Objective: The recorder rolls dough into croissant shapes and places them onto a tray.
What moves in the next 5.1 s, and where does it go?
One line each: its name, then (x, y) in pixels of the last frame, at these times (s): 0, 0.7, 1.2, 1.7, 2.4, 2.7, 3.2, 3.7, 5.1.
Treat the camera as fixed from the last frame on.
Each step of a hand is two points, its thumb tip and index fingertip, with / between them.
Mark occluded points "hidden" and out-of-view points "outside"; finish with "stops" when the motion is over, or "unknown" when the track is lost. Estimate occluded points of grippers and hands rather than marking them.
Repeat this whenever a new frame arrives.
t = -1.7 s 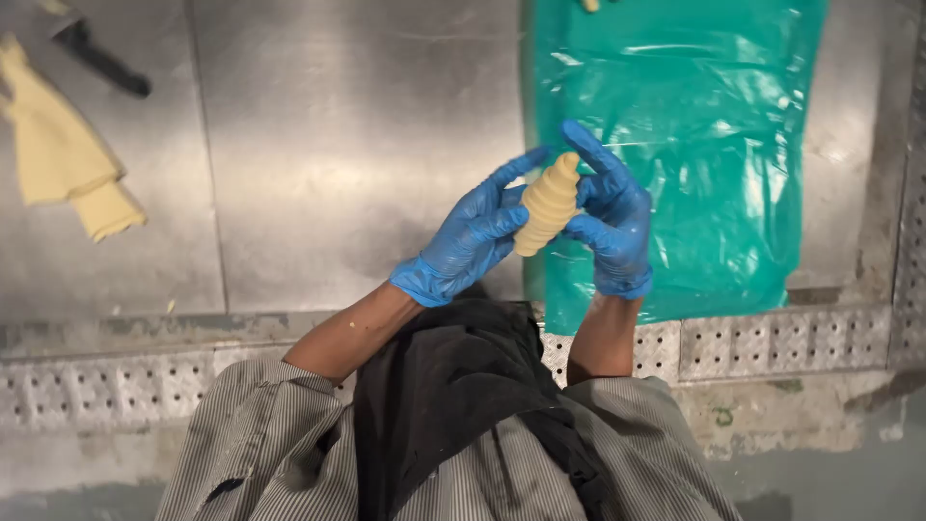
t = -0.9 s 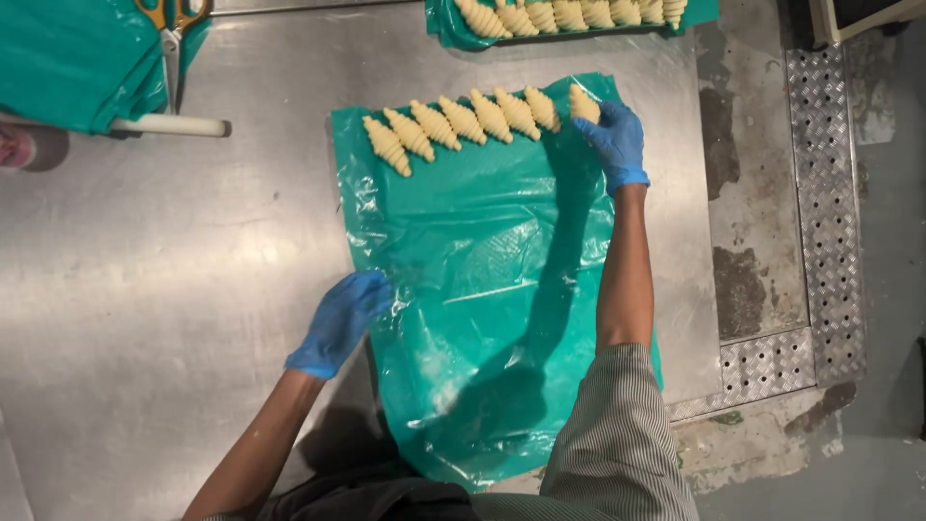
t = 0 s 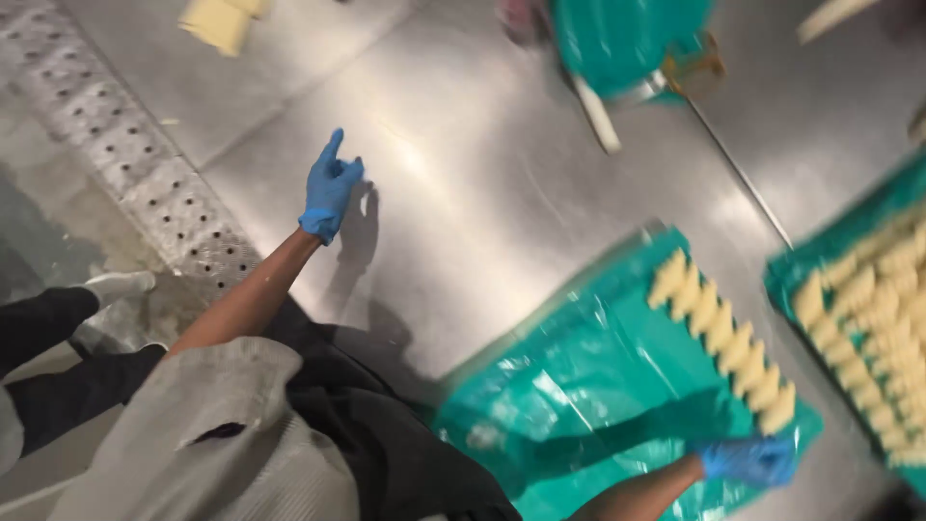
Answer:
croissant dough piece: (231, 14) (255, 86) (285, 118) (369, 298) (448, 389) (458, 391) (451, 398) (419, 351) (430, 314)
flat dough triangle: hidden (303, 80) (359, 109) (480, 242) (608, 261) stops
flat dough triangle: hidden (316, 82) (371, 110) (486, 241) (607, 263) stops
left hand: (361, 170)/(349, 138) (290, 119)/(258, 102) (324, 121)/(308, 113) (395, 259)/(408, 215) (466, 325)/(490, 269) (463, 340)/(467, 291) (466, 340)/(482, 316) (415, 322)/(434, 304) (438, 409)/(442, 355)
right hand: (770, 430)/(754, 443) (547, 340)/(562, 333) (413, 262)/(425, 236) (457, 261)/(454, 248) (502, 363)/(474, 337) (496, 341)/(489, 333) (510, 354)/(487, 350) (486, 312)/(453, 286) (479, 237)/(467, 238)

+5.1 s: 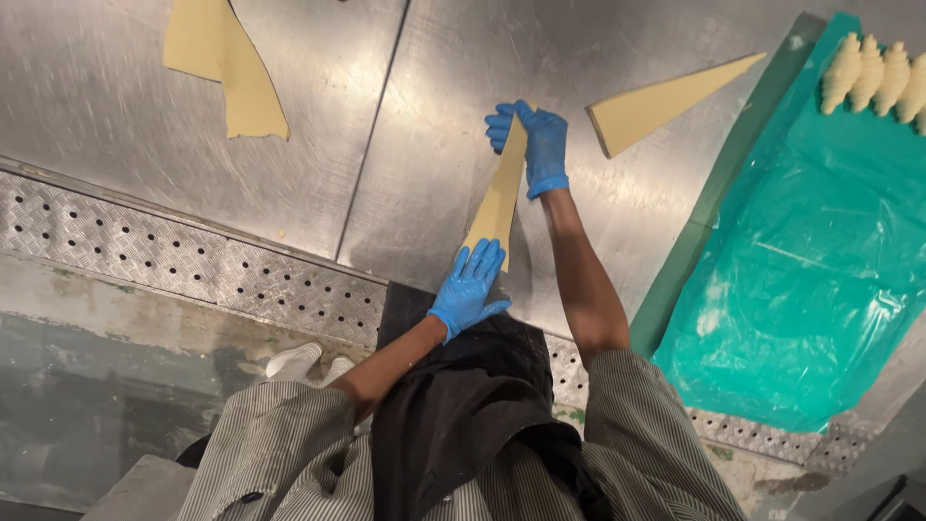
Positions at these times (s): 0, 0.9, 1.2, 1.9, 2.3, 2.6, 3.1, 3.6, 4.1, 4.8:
croissant dough piece: (498, 203) (510, 146) (508, 148) (501, 171) (505, 183) (503, 180) (501, 180) (501, 175) (500, 167) (500, 163)
left hand: (508, 304)/(499, 250) (513, 298)/(503, 247) (511, 296)/(504, 245) (482, 300)/(462, 230) (472, 334)/(469, 266) (472, 333)/(473, 268) (476, 327)/(477, 259) (476, 314)/(482, 250) (476, 311)/(482, 247) (480, 305)/(487, 234)
right hand: (519, 103)/(502, 108) outside outside (481, 289)/(517, 251) (481, 314)/(498, 274) (481, 313)/(494, 272) (467, 303)/(488, 257) (466, 292)/(489, 247) (474, 283)/(493, 242) (481, 271)/(492, 232)

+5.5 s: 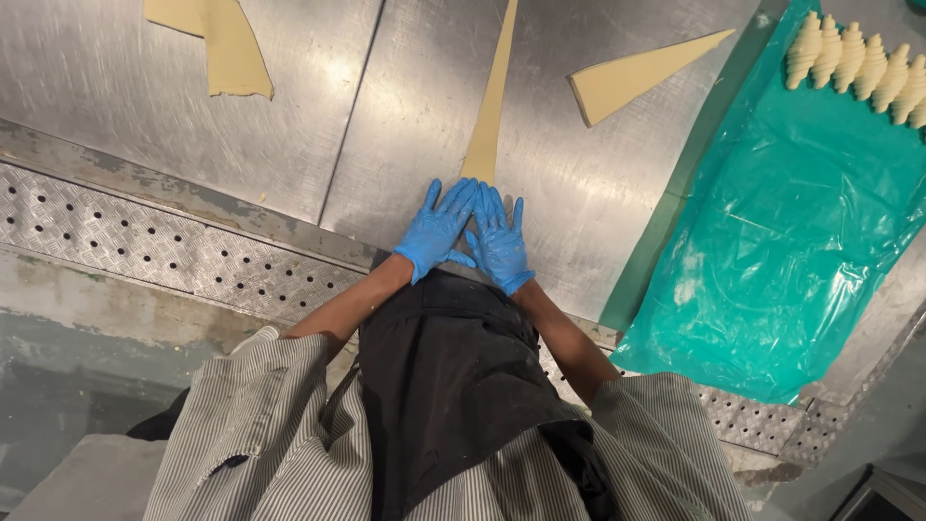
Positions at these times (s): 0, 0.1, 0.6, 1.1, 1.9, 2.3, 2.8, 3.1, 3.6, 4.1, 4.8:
croissant dough piece: (485, 139) (484, 138) (482, 159) (481, 160) (479, 155) (488, 157) (531, 211) (555, 254) (582, 304) (585, 318) (586, 333)
left hand: (470, 265)/(475, 187) (471, 263)/(475, 186) (464, 212)/(469, 196) (467, 207)/(473, 190) (469, 192)/(474, 172) (478, 187)/(502, 151) (511, 204)/(523, 186) (541, 267)/(558, 224) (566, 312)/(585, 267) (568, 322)/(586, 276) (570, 337)/(594, 289)
right hand: (467, 230)/(479, 191) (470, 225)/(479, 190) (479, 214)/(477, 193) (478, 207)/(477, 188) (478, 192)/(480, 167) (485, 186)/(495, 158) (538, 230)/(548, 148) (559, 280)/(581, 183) (587, 334)/(621, 231) (593, 362)/(634, 259) (597, 370)/(640, 268)

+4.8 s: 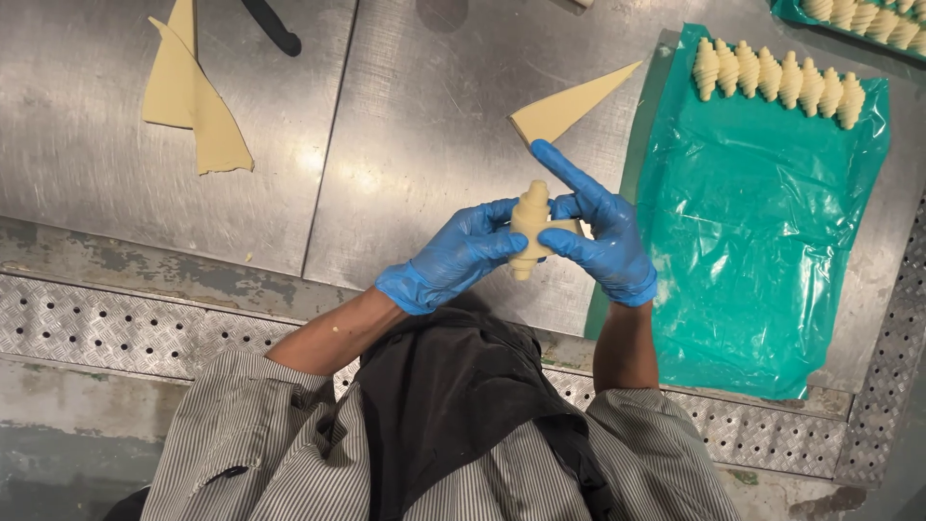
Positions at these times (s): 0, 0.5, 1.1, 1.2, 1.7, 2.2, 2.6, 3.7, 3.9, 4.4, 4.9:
left hand: (519, 239)/(537, 207) (520, 237)/(536, 203) (526, 239)/(542, 204) (524, 238)/(538, 204) (531, 244)/(548, 208) (533, 243)/(550, 204) stops
right hand: (538, 242)/(550, 147) (543, 240)/(553, 151) (543, 244)/(559, 152) (545, 243)/(560, 152) (547, 245)/(562, 158) (550, 236)/(568, 157) (551, 236)/(568, 159) (556, 228)/(586, 156) (557, 229)/(587, 155) (553, 229)/(585, 158) (562, 227)/(597, 157)

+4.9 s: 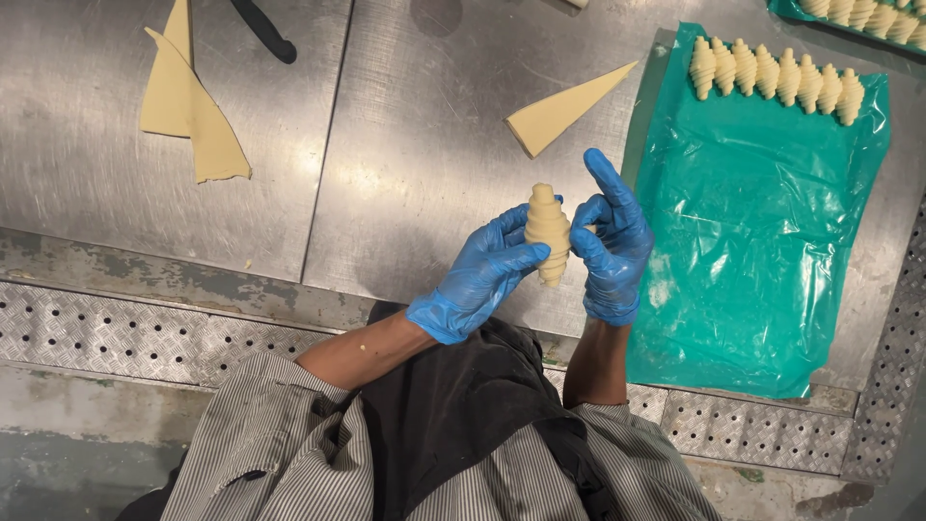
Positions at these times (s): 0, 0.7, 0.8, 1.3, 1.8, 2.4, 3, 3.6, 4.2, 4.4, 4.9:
croissant dough piece: (547, 233) (550, 230) (546, 228) (554, 232) (560, 227) (730, 200) outside (913, 72) (913, 76) (910, 81) (898, 57)
flat dough triangle: (560, 111) (560, 111) (560, 111) (560, 111) (560, 111) (560, 111) (560, 111) (560, 111) (560, 111) (560, 111) (628, 38)
flat dough triangle: (558, 113) (558, 113) (558, 113) (558, 113) (558, 113) (558, 113) (558, 113) (558, 113) (558, 113) (558, 113) (633, 35)
left hand: (540, 250)/(549, 210) (539, 248)/(544, 211) (540, 247)/(546, 210) (542, 249)/(550, 216) (537, 242)/(544, 208) (673, 199)/(681, 170) (635, 138)/(625, 118) (622, 126)/(618, 117) (618, 123)/(616, 115) (611, 94)/(600, 77) (547, 91)/(540, 66)
right hand: (563, 232)/(597, 160) (565, 231)/(602, 161) (561, 233)/(599, 168) (573, 231)/(614, 167) (576, 229)/(616, 171) (726, 225)/(700, 184) (863, 120)/(873, 120) (863, 102)/(884, 103) (865, 109)/(882, 112) (870, 112)/(877, 115) (900, 93)/outside

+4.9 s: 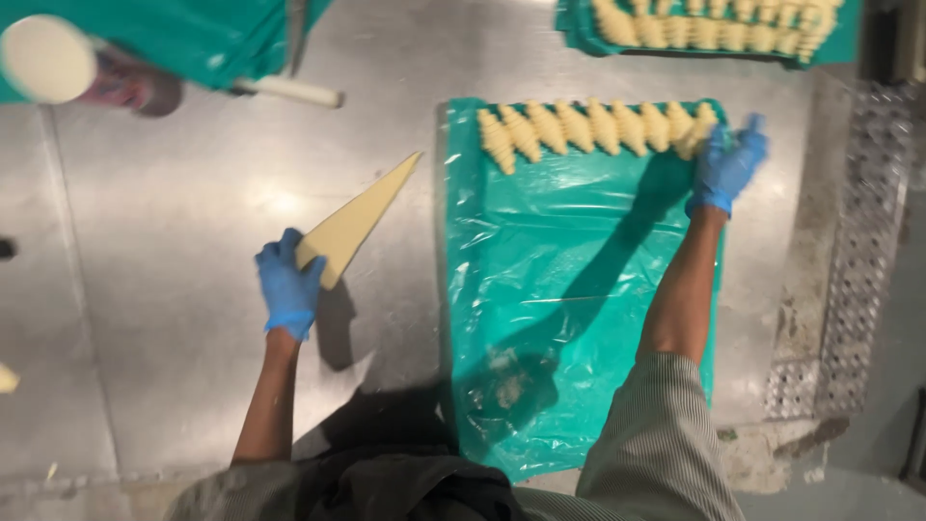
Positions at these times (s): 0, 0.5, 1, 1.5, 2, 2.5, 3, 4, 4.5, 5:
flat dough triangle: (352, 224) (379, 198) (365, 208) (361, 210) (356, 130) (344, 162) stops
flat dough triangle: (352, 226) (382, 199) (369, 206) (364, 209) (352, 216) (340, 272) (327, 345) (326, 332) (325, 305) (322, 282)
left hand: (321, 261)/(302, 240) (340, 245)/(340, 230) (344, 252)/(341, 234) (333, 249)/(336, 239) (317, 258)/(314, 245) (306, 322)/(310, 305) (311, 391)/(313, 377) (360, 429)/(335, 387) stops
right hand: (716, 126)/(754, 116) (352, 301)/(364, 263) (341, 271)/(343, 254) (344, 258)/(345, 246) (357, 113)/(370, 93) (364, 252)/(372, 238) (293, 318)/(285, 314) (276, 263)/(271, 267) (262, 163)/(256, 172) (262, 111)/(256, 123)

